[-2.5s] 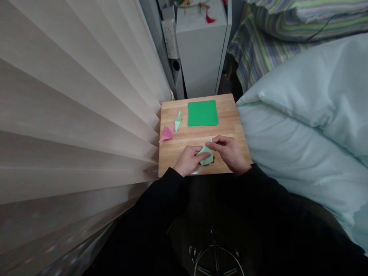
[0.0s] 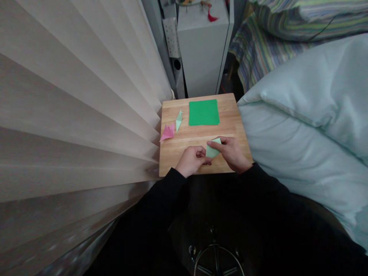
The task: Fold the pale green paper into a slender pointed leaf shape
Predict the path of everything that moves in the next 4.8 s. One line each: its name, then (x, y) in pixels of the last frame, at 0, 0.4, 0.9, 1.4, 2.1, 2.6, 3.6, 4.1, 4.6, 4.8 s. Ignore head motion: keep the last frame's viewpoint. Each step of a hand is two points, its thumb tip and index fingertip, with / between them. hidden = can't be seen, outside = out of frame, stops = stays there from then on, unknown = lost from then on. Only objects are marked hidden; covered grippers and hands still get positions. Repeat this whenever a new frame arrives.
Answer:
pale green folded paper: (213, 150) (212, 156) (204, 146) (207, 149) (202, 150) (204, 143) (205, 148) (204, 144) (204, 151) (209, 160)
left hand: (212, 161)/(206, 160) (213, 151)/(210, 153) (199, 143)/(203, 140) (206, 147)/(204, 147) (206, 143)/(204, 144) (203, 143)/(198, 144) (206, 147)/(203, 152) (202, 142)/(202, 150) (214, 155)/(207, 154) (216, 164)/(209, 163)
right hand: (207, 142)/(211, 147) (208, 141)/(210, 142) (208, 147)/(205, 141) (208, 143)/(211, 148) (204, 146)/(208, 152) (208, 151)/(209, 148) (204, 149)/(211, 154) (204, 146)/(208, 151) (210, 150)/(212, 157) (216, 148)/(221, 155)

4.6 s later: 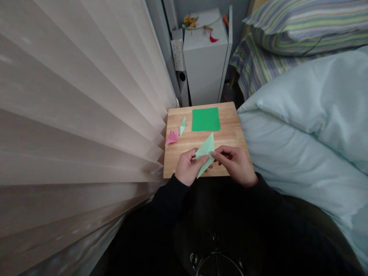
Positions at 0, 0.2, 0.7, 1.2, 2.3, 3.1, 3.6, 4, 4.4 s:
pale green folded paper: (205, 153) (210, 161) (206, 156) (208, 156) (207, 159) (213, 142) (209, 144) stops
left hand: (214, 157)/(208, 157) (216, 165)/(210, 165) (207, 153)/(200, 151) (213, 155)/(210, 153) (209, 161)/(204, 149) (200, 144)/(196, 130) (212, 150)/(208, 149) (210, 146)/(204, 148) (210, 146)/(203, 151)
right hand: (210, 153)/(212, 159) (216, 151)/(221, 157) (211, 154)/(214, 154) (213, 152)/(215, 154) (211, 165)/(215, 161) (218, 148)/(221, 150) (214, 151)/(218, 152) stops

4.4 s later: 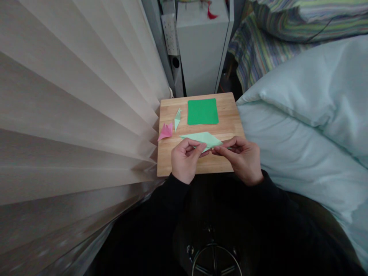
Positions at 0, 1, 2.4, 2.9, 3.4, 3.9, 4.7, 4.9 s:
pale green folded paper: (206, 140) (206, 140) (213, 141) (212, 142) (213, 142) (212, 141) (199, 136) (204, 139)
left hand: (210, 142)/(202, 148) (210, 144)/(197, 150) (212, 149)/(211, 138) (218, 147)/(216, 140) (216, 145)/(217, 140) (215, 143)/(214, 138) (201, 141)/(205, 139) (209, 148)/(210, 141)
right hand: (212, 148)/(220, 150) (213, 149)/(222, 149) (217, 140)/(217, 147) (217, 144)/(218, 150) (216, 143)/(218, 146) (213, 147)/(216, 146) (220, 142)/(231, 134) (214, 146)/(219, 145)

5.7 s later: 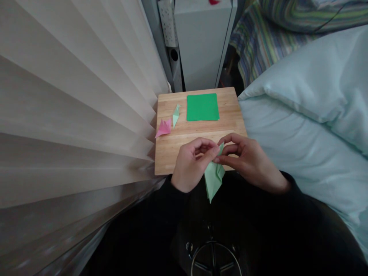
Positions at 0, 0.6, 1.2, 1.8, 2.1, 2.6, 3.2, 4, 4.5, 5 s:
pale green folded paper: (214, 174) (221, 165) (224, 168) (221, 169) (218, 169) (218, 168) (217, 170) (216, 171) (215, 171) (219, 167)
left hand: (221, 149)/(218, 148) (215, 146)/(211, 150) (220, 145)/(211, 150) (215, 143)/(211, 150) (208, 141)/(207, 146) (215, 145)/(210, 148) (213, 145)/(210, 147) (212, 145)/(211, 147) (202, 138)/(203, 141) (211, 147)/(208, 150)
right hand: (210, 157)/(219, 149) (212, 151)/(214, 155) (209, 150)/(214, 156) (208, 150)/(212, 157) (208, 151)/(209, 158) (210, 152)/(211, 157) (208, 154)/(210, 159) (209, 154)/(209, 160) (209, 156)/(208, 161) (211, 153)/(209, 159)

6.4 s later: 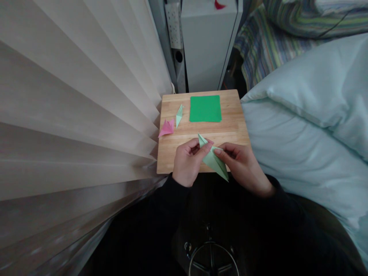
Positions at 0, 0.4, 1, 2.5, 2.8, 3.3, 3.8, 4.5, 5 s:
left hand: (214, 143)/(213, 145) (211, 142)/(207, 143) (218, 151)/(212, 150) (207, 139)/(201, 144) (206, 139)/(200, 143) (205, 140)/(199, 142) (201, 139)/(197, 141) (207, 139)/(199, 143) (196, 136)/(196, 140)
right hand: (212, 150)/(214, 156) (210, 154)/(218, 151) (218, 152)/(222, 157) (218, 148)/(226, 154) (218, 149)/(225, 155) (216, 148)/(225, 154) (216, 151)/(222, 156) stops

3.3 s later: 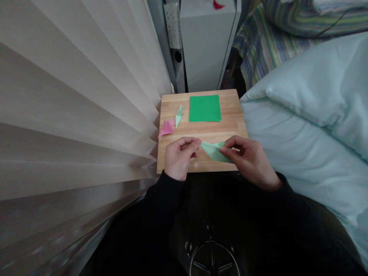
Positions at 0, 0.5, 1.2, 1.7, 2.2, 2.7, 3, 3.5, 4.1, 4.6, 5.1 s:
pale green folded paper: (214, 151) (212, 152) (213, 151) (211, 152) (208, 151) (208, 154) (208, 157) (207, 158) (205, 163) (204, 166) (214, 160)
left hand: (204, 139)/(198, 141) (200, 138)/(197, 141) (206, 139)/(199, 143) (195, 136)/(195, 140) (214, 145)/(210, 149) (213, 147)/(208, 153) (215, 147)/(210, 154) (214, 147)/(209, 153) (205, 141)/(202, 145) (194, 135)/(195, 141) (215, 148)/(208, 152)
right hand: (216, 148)/(224, 154) (216, 150)/(221, 156) (216, 149)/(221, 154) (216, 150)/(221, 156) (211, 152)/(213, 157) (210, 152)/(212, 156) (209, 153)/(213, 157) (207, 153)/(213, 153) (205, 159)/(209, 166) (205, 162)/(209, 169) (213, 154)/(216, 159)

